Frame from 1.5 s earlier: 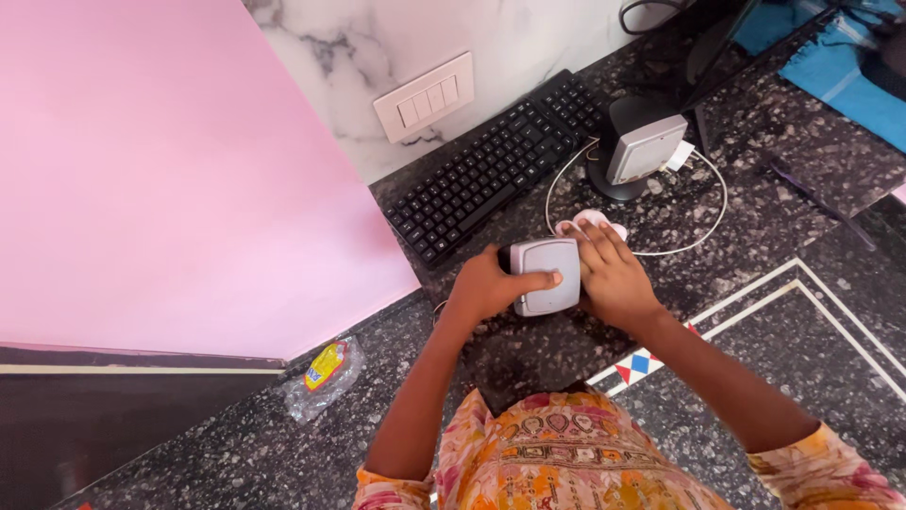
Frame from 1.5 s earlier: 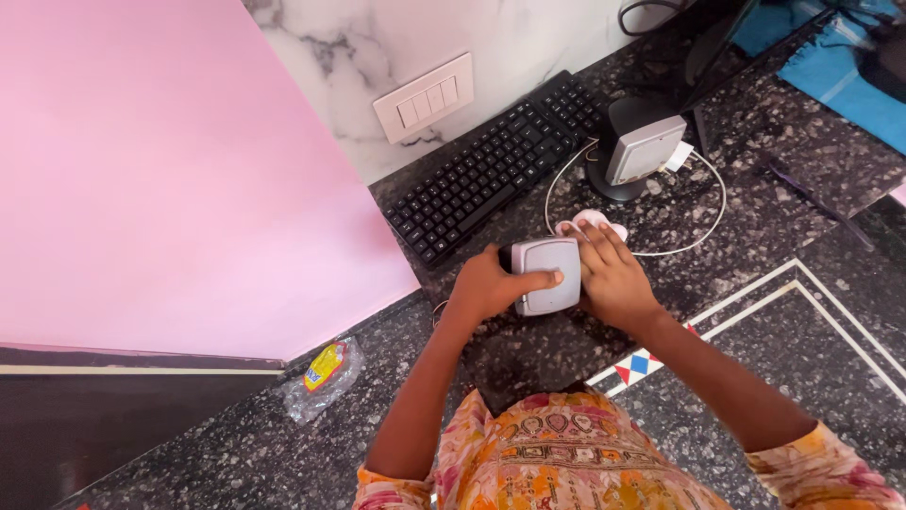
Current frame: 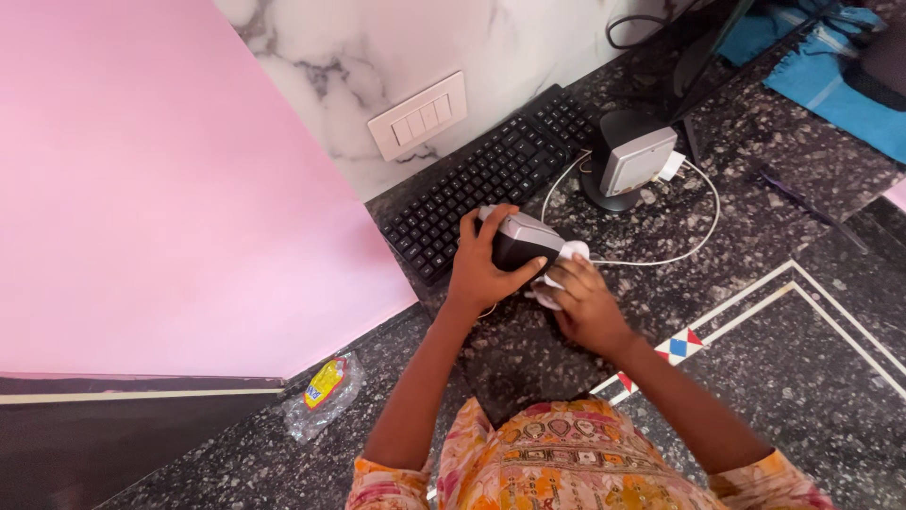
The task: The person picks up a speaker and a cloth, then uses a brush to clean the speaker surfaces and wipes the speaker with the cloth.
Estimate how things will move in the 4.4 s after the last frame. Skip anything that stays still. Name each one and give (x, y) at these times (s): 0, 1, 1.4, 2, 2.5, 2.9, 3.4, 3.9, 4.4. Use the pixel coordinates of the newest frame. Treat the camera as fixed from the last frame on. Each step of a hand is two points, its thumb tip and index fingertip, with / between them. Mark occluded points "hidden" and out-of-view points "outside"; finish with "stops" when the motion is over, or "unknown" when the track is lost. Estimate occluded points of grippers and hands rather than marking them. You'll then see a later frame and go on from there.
black and silver speaker with round base: (525, 244) (524, 262) (529, 270) (512, 256) (492, 267) (508, 269) (505, 267) (516, 272) (509, 277)
light pink cloth: (563, 269) (578, 267) (586, 275) (603, 307) (659, 282) (588, 279) (606, 306) (591, 278) (608, 301)
left hand: (540, 265)/(514, 209) (534, 283)/(499, 230) (534, 295)/(502, 235) (520, 281)/(467, 234) (462, 281)/(453, 226) (486, 275)/(470, 225) (470, 267)/(474, 232) (489, 272)/(483, 229) (470, 275)/(480, 238)
right hand: (546, 306)/(542, 290) (564, 284)/(561, 272) (567, 237)/(558, 235) (577, 251)/(555, 259) (643, 241)/(634, 235) (591, 244)/(586, 235) (586, 286)/(585, 281) (574, 264)/(578, 254) (596, 291)/(593, 276)

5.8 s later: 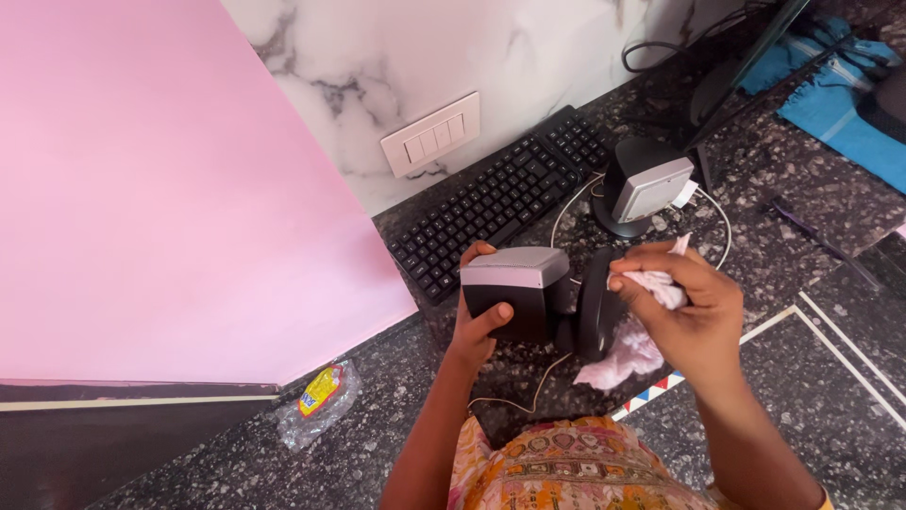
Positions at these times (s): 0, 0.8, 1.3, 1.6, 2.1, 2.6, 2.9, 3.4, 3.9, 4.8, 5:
black and silver speaker with round base: (527, 295) (522, 287) (522, 293) (532, 284) (535, 291) (550, 307) (550, 305) (542, 297) (547, 304) (537, 294) (534, 283)
light pink cloth: (640, 319) (641, 312) (645, 311) (654, 347) (671, 353) (678, 326) (669, 330) (655, 321) (671, 341) (638, 313) (638, 336)
left hand: (509, 306)/(491, 246) (517, 312)/(481, 249) (518, 311)/(484, 250) (537, 326)/(487, 263) (522, 307)/(498, 248) (504, 298)/(528, 270) (505, 296)/(528, 265) (502, 291)/(525, 260) (512, 297)/(524, 265) (500, 287)/(529, 274) (495, 281)/(531, 271)
right hand: (618, 287)/(624, 265) (627, 298)/(639, 281) (629, 301)/(646, 268) (638, 287)/(657, 223) (655, 272)/(638, 233) (689, 265)/(683, 245) (659, 284)/(660, 260) (641, 290)/(637, 273) (652, 282)/(658, 250) (630, 291)/(626, 267) (626, 314)/(618, 297)

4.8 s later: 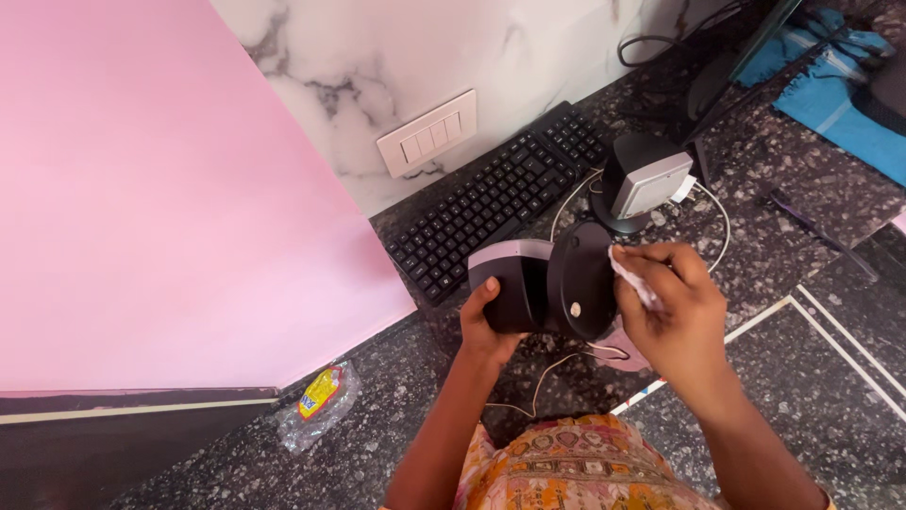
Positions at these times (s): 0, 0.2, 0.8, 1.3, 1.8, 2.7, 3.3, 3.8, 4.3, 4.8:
black and silver speaker with round base: (529, 286) (526, 275) (527, 279) (539, 292) (530, 266) (548, 252) (586, 278) (574, 280) (580, 298) (552, 290)
light pink cloth: (630, 300) (631, 324) (632, 340) (625, 289) (564, 238) (586, 237) (602, 354) (585, 377) (667, 263) (572, 294)
left hand: (492, 281)/(521, 267) (487, 276)/(523, 264) (487, 275)/(524, 264) (515, 289)/(524, 260) (537, 275)/(507, 245) (565, 305)/(527, 255) (604, 328)/(566, 241) (611, 311)/(530, 242) (587, 344)/(551, 253) (584, 335)/(536, 239)
right hand: (620, 279)/(616, 255) (618, 302)/(609, 286) (618, 325)/(607, 311) (618, 252)/(599, 250) (560, 200)/(556, 188) (596, 267)/(594, 208) (621, 241)/(581, 252) (632, 267)/(586, 264) (727, 222)/(672, 222) (553, 326)/(562, 292)

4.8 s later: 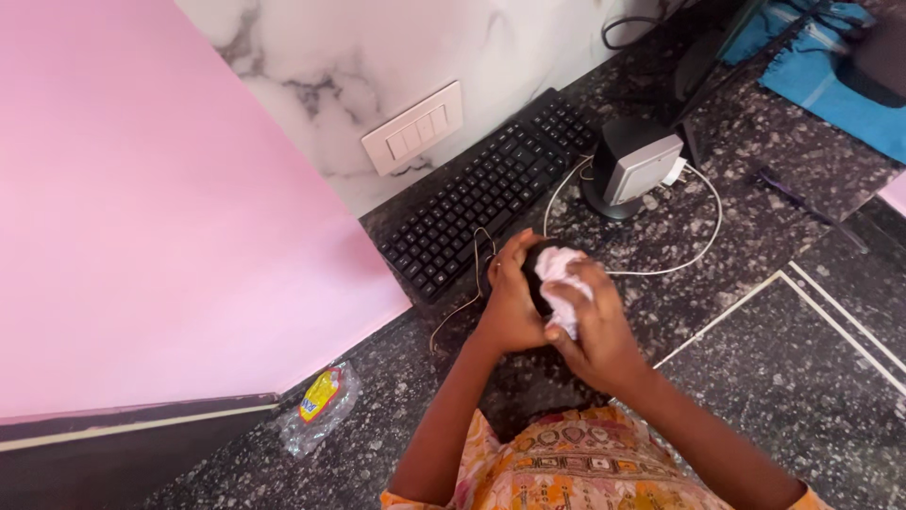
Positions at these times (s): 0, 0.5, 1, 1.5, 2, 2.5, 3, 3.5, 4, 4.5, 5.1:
black and silver speaker with round base: (542, 280) (537, 298) (547, 293) (539, 291) (561, 305) (576, 263) (547, 235) (588, 260) (613, 285) (600, 315) (601, 236)
light pink cloth: (562, 285) (567, 305) (570, 335) (554, 355) (553, 375) (548, 332) (589, 300) (653, 298) (651, 324) (656, 357) (584, 330)
left hand: (578, 324)/(524, 229) (568, 342)/(514, 244) (551, 343)/(511, 255) (538, 313)/(515, 262) (535, 307)/(556, 278) (568, 261)/(557, 228) (540, 252)/(511, 216) (568, 293)/(574, 265) (618, 354)/(589, 212) (582, 361)/(622, 256) (623, 279)/(610, 244)
right hand: (544, 319)/(552, 283) (531, 273)/(536, 252) (582, 263)/(555, 264) (583, 304)/(563, 279) (554, 342)/(549, 290) (568, 291)/(572, 264) (579, 310)/(595, 281) (646, 280)/(668, 237) (643, 276)/(623, 267) (623, 302)/(616, 295) (606, 288)/(626, 245)

